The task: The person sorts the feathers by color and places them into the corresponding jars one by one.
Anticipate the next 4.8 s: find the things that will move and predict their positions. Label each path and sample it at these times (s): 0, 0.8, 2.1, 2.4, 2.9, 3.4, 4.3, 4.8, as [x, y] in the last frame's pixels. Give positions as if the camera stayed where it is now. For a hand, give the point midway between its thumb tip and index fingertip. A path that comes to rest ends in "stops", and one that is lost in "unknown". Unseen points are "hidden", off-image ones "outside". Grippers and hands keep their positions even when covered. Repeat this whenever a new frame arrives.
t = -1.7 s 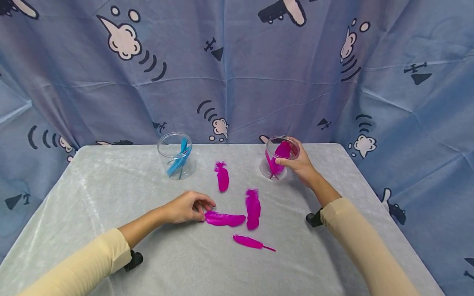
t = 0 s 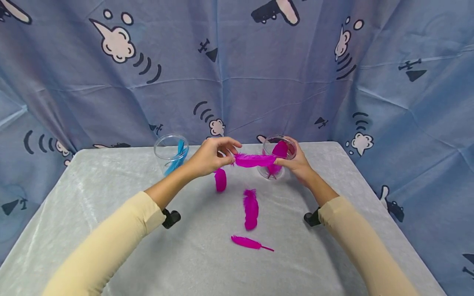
broad magenta feather: [255, 160] [269, 146] [282, 149] [282, 149] hidden hidden hidden hidden
left hand: [245, 154] [263, 134] [285, 139] [286, 141] [283, 145] [273, 164] [264, 186] [262, 191]

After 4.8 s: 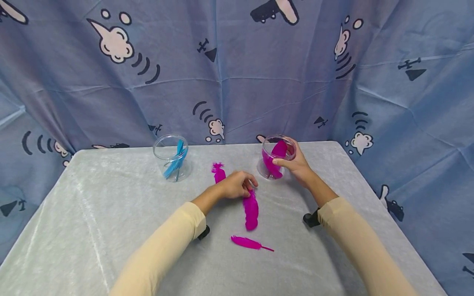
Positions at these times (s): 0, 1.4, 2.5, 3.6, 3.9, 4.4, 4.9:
broad magenta feather: [251, 210] [252, 197] [272, 139] [279, 147] [280, 150] [281, 153] hidden
left hand: [261, 191] [262, 176] [267, 126] [276, 135] [281, 140] [285, 145] [283, 144]

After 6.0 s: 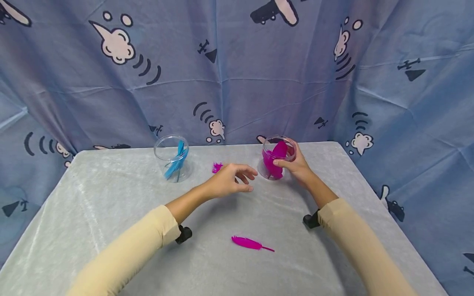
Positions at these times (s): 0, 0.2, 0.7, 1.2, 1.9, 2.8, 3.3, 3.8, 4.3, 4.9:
slim magenta feather with long quill: [251, 243] [251, 243] [251, 243] [251, 243] [252, 242] [251, 205] [256, 164] [265, 140] [275, 134] [274, 146]
left hand: [263, 183] [259, 200] [252, 229] [249, 237] [248, 234] [254, 196] [257, 154] [267, 128] [276, 120] [277, 134]

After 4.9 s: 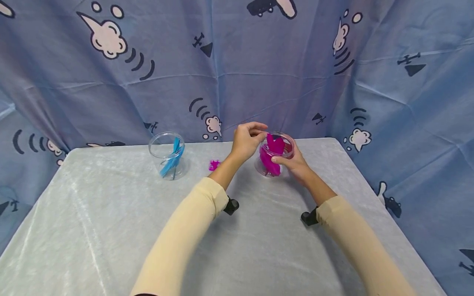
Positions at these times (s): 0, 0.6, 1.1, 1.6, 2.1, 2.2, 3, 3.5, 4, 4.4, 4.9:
short magenta feather with fluffy tuft: [215, 166] [215, 166] [215, 166] [215, 166] [215, 166] [215, 166] [212, 178] [213, 181] [220, 176] [232, 156] [247, 144]
left hand: [275, 131] [279, 145] [268, 142] [236, 142] [228, 154] [228, 158] [225, 162] [224, 163] [232, 154] [241, 135] [250, 124]

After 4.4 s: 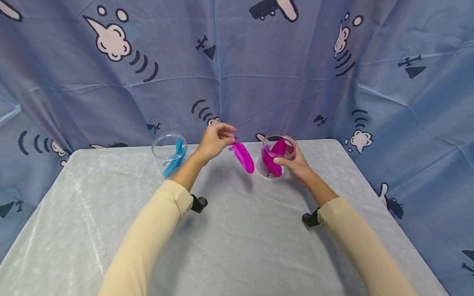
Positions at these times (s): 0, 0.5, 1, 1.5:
short magenta feather with fluffy tuft: [242, 155] [254, 144] [264, 139] [269, 141]
left hand: [243, 137] [252, 125] [262, 120] [267, 125]

